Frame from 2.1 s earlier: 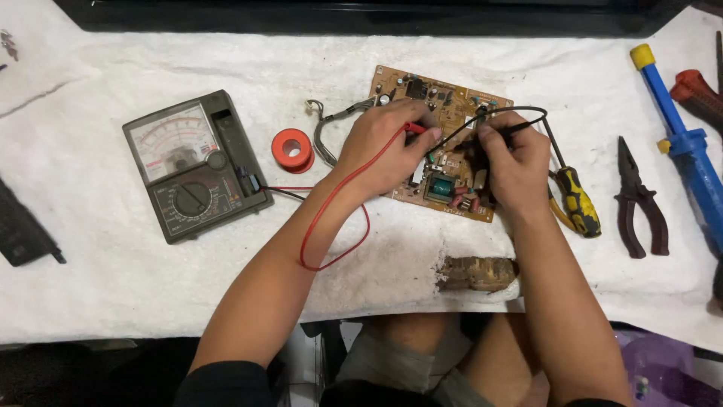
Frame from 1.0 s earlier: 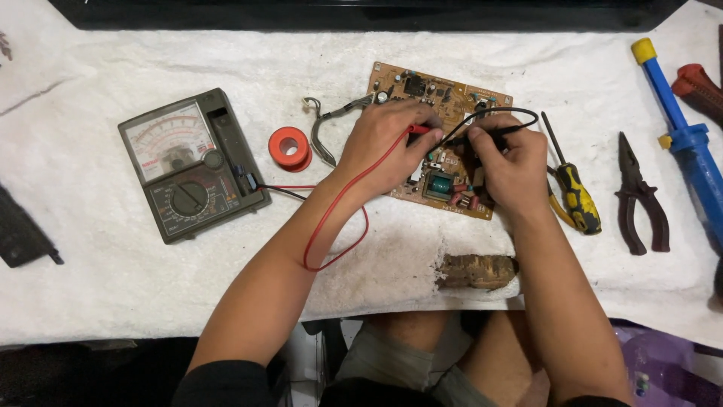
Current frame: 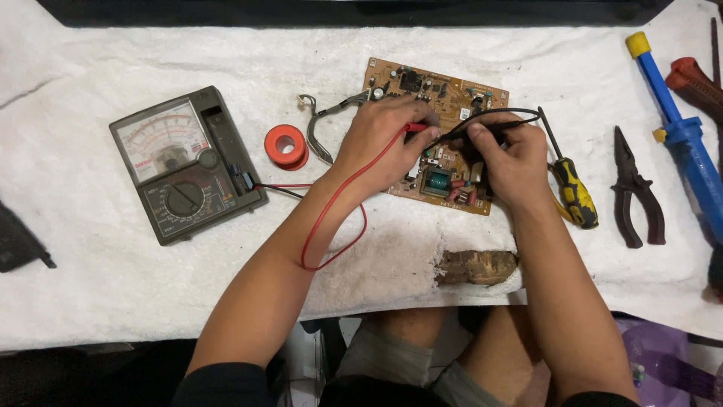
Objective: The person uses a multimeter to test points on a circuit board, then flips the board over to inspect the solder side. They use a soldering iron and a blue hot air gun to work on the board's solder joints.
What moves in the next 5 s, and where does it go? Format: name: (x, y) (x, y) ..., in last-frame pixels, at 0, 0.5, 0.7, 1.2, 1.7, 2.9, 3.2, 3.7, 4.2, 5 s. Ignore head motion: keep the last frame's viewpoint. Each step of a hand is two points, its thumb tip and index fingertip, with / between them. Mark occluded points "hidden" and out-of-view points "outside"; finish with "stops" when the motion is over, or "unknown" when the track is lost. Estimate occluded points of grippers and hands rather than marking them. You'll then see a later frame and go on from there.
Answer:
red multimeter probe: (419, 127) (411, 126) (408, 121) (409, 126) (366, 76) (389, 97) (394, 108) (389, 116) (390, 121) (421, 308)
black multimeter probe: (488, 129) (496, 131) (496, 131) (496, 134) (509, 122) (470, 133) (473, 139) (478, 147) (475, 147) hidden
left hand: (435, 130)/(435, 127) (431, 129)/(430, 127) (432, 127)/(429, 124) (437, 130)/(438, 129) (395, 66)/(395, 66) (412, 86)/(401, 107) (419, 93)/(392, 125) (418, 105)/(406, 129) (423, 114)/(412, 131) (433, 268)/(481, 242)
right hand: (465, 131)/(458, 131) (470, 135)/(465, 134) (470, 132)/(468, 135) (473, 137)/(471, 142) (488, 118)/(486, 118) (469, 126)/(459, 123) (476, 132)/(461, 133) (475, 133)/(461, 145) (470, 135)/(461, 143) (443, 196)/(452, 161)

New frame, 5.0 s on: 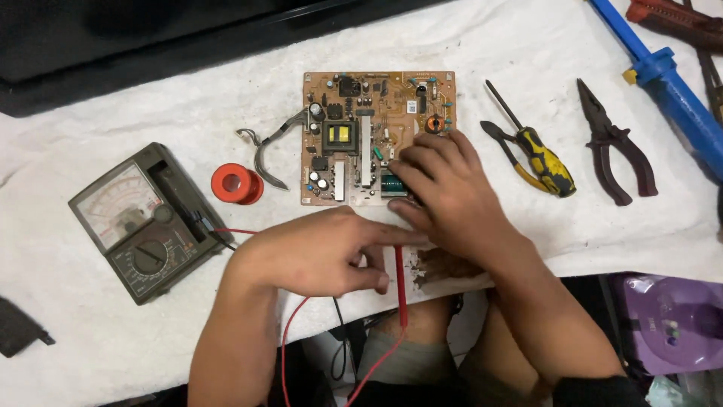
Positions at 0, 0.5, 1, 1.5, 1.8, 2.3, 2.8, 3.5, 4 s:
brown and green circuit board: (380, 139) (387, 118) (416, 123) (415, 123) (411, 124) (407, 126) (410, 124) (432, 122) (422, 140)
left hand: (385, 284)/(434, 245) (189, 80)/(211, 75) (261, 120)/(293, 101) (257, 121)/(298, 98) (256, 123)/(298, 101) (257, 122)/(299, 100) (267, 119)/(299, 95) (238, 93)/(263, 62) (353, 125)/(348, 100)
right hand: (393, 203)/(393, 165) (414, 191)/(426, 148) (526, 160)/(504, 115) (493, 146)/(478, 129) (489, 154)/(475, 141) (534, 156)/(500, 142) (531, 162)/(490, 159) (435, 209)/(463, 163) (393, 205)/(412, 176)

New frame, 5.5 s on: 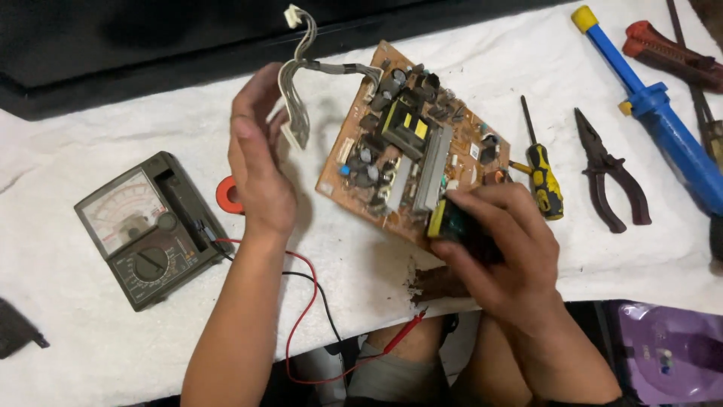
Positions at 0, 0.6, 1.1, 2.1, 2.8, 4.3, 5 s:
brown and green circuit board: (415, 153) (385, 142) (375, 154) (393, 150) (387, 155) (400, 124) (385, 125)
left hand: (240, 126)/(272, 70) (220, 114)/(264, 64) (289, 123)/(279, 85) (306, 152)/(273, 110) (303, 145)/(272, 111) (326, 167)/(292, 137) (311, 136)/(320, 123)
right hand: (437, 241)/(455, 192) (421, 219)/(422, 189) (416, 219)/(412, 196) (473, 200)/(480, 175) (469, 197)/(472, 175) (455, 173)/(450, 161) (438, 175)/(446, 168)

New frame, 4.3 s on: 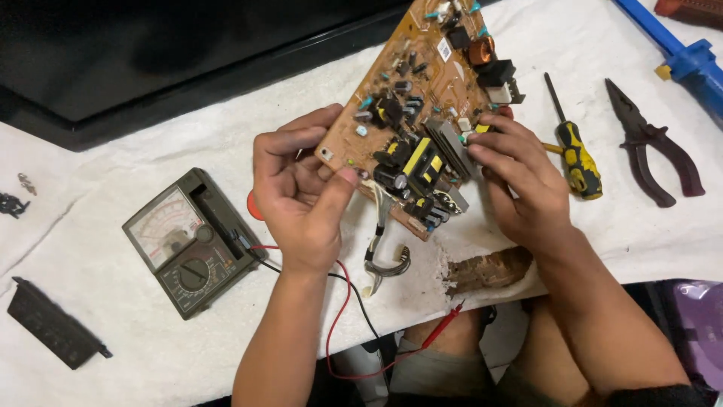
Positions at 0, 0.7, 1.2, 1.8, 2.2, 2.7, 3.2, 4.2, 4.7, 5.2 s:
brown and green circuit board: (420, 116) (405, 119) (431, 95) (444, 144) (438, 145) (439, 145) (443, 140) (455, 118) (456, 115) (453, 126)
left hand: (350, 167)/(316, 142) (333, 139)/(340, 124) (365, 159)/(363, 137) (427, 238)/(424, 220) (428, 239)/(426, 221) (428, 236)/(426, 221) (425, 234)/(421, 227) (412, 182)/(411, 194) (403, 167)/(383, 197) (394, 153)/(383, 180)
right hand: (481, 161)/(475, 149) (463, 164)/(470, 156) (513, 165)/(515, 104) (538, 138)/(514, 104) (532, 143)/(511, 105) (532, 143)/(509, 105) (540, 141)/(520, 99) (613, 122)/(546, 94) (612, 125)/(546, 97) (589, 122)/(527, 105)

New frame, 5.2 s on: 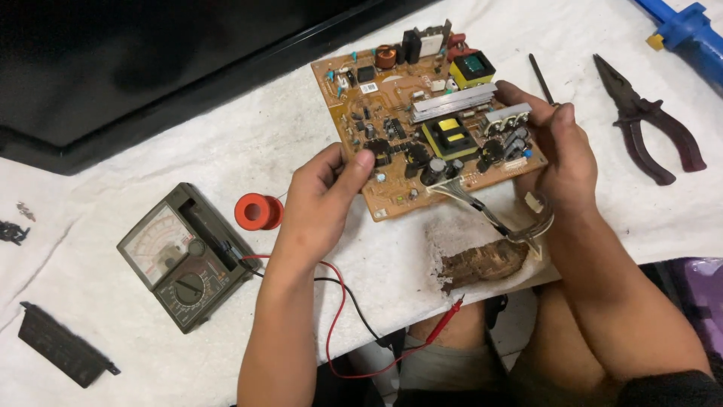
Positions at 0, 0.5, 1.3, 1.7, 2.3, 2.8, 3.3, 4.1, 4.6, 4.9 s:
brown and green circuit board: (427, 122) (427, 127) (421, 106) (427, 96) (422, 115) (420, 117) (419, 119) (421, 109) (425, 103) (428, 95)
left hand: (367, 155)/(360, 183) (357, 150)/(363, 173) (376, 174)/(376, 164) (368, 159)/(354, 184) (360, 158)/(352, 187) (357, 155)/(351, 185) (355, 152)/(344, 189) (356, 153)/(354, 184) (337, 147)/(370, 160) (351, 146)/(334, 185)
right hand: (565, 107)/(505, 92) (559, 114)/(499, 99) (518, 141)/(513, 94) (520, 150)/(525, 96) (531, 138)/(513, 97) (534, 134)/(512, 97) (533, 128)/(505, 99) (527, 147)/(514, 95) (525, 156)/(524, 96) (509, 168)/(527, 118)

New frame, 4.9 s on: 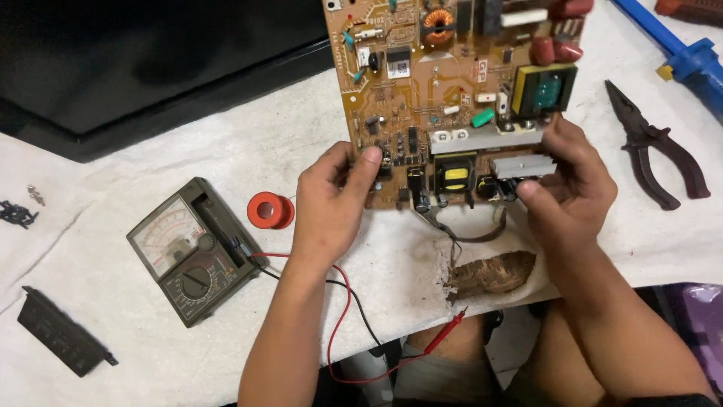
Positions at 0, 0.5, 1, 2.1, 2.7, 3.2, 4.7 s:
brown and green circuit board: (452, 107) (480, 103) (436, 118) (433, 120) (432, 120) (432, 120) (438, 116)
left hand: (375, 151)/(354, 187) (387, 175)/(372, 138) (343, 141)/(371, 151) (319, 138)/(318, 182) (325, 152)/(339, 176) (325, 153)/(357, 152) (376, 192)/(374, 134)
right hand: (524, 183)/(544, 135) (523, 177)/(564, 150) (526, 185)/(533, 130) (501, 218)/(521, 152) (502, 219)/(520, 152) (499, 219)/(519, 153) (534, 186)/(538, 127)

